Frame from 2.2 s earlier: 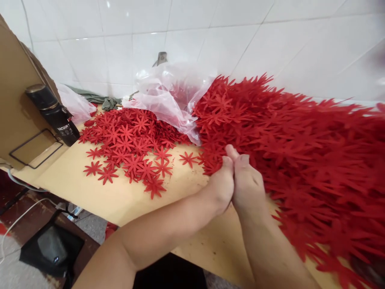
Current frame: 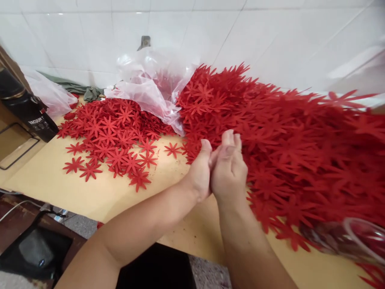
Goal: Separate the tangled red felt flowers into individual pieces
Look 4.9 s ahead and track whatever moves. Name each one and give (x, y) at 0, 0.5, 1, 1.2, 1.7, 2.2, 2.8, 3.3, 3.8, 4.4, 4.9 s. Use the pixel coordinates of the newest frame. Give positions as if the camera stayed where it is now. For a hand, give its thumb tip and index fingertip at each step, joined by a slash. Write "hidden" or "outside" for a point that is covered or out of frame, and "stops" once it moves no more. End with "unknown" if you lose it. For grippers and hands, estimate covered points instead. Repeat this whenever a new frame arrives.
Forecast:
thick red felt flower stack: hidden hidden hidden hidden (222, 163) (230, 194) stops
red felt flower: hidden hidden hidden hidden hidden hidden (201, 158) (201, 155) (209, 176) stops
left hand: (205, 142)/(241, 135) (206, 145)/(229, 135) (195, 146)/(221, 137) (204, 145)/(235, 141) (210, 147)/(248, 153) (172, 126)/(182, 120) (160, 122)/(169, 119) (156, 122)/(164, 119) (138, 123)/(146, 115) (124, 126)/(134, 119) (185, 138)/(197, 142)
right hand: (230, 150)/(222, 133) (216, 160)/(218, 132) (195, 175)/(193, 141) (214, 155)/(218, 138) (228, 148)/(215, 147) (266, 130)/(248, 142) (216, 179)/(221, 179) (205, 158)/(201, 152) (221, 181)/(221, 171) (151, 132)/(159, 127) (186, 136)/(184, 142)

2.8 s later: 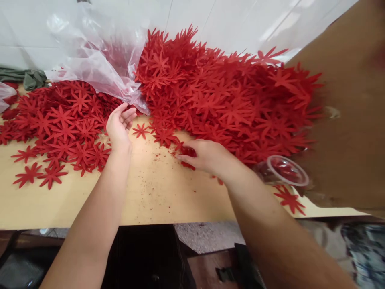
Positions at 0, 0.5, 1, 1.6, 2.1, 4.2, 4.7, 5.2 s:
small red felt flower clump: hidden hidden hidden hidden (150, 132) (156, 139) (157, 138) (187, 148)
red felt flower: (164, 136) (164, 134) (173, 152) (173, 152) (173, 152) (173, 152) (173, 152) hidden
left hand: (116, 108)/(125, 103) (113, 109)/(120, 104) (93, 113)/(101, 103) (78, 120)/(87, 109) (144, 120)/(155, 122) (148, 128)/(167, 126) (144, 124)/(159, 129) (171, 137)/(187, 139)
right hand: (178, 154)/(182, 152) (167, 136)/(164, 131) (181, 154)/(180, 145) (113, 120)/(121, 114) (142, 118)/(143, 125) (227, 130)/(221, 132) (264, 135)/(255, 156) (248, 149)/(235, 157)

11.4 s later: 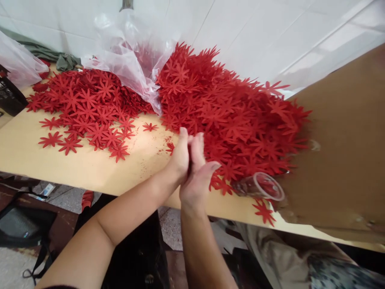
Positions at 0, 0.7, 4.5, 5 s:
left hand: (189, 135)/(205, 129) (190, 130)/(209, 127) (170, 128)/(188, 120) (164, 123)/(188, 125)
right hand: (216, 159)/(200, 132) (207, 145)/(197, 124) (187, 123)/(179, 100) (179, 128)/(173, 110)

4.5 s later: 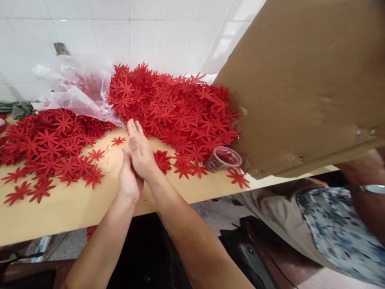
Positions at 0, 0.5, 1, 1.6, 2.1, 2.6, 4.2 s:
small red felt flower clump: hidden (131, 169) (135, 160) (139, 152) stops
left hand: (124, 147)/(138, 135) (118, 145)/(140, 138) (146, 137)/(151, 134) (120, 144)/(123, 138) (107, 144)/(108, 139) (81, 145)/(80, 134) (58, 148)/(60, 137)
right hand: (129, 143)/(122, 123) (127, 148)/(123, 131) (157, 121)/(141, 127) (128, 181)/(126, 165) (110, 171)/(110, 161) unknown

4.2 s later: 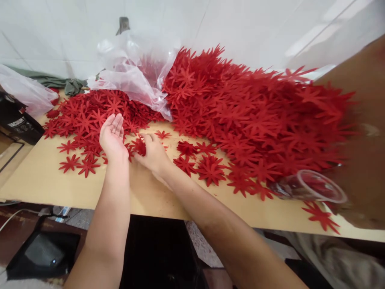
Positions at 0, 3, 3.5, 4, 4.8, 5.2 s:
small red felt flower clump: (139, 146) hidden (156, 160) (162, 155) (160, 155) (159, 154)

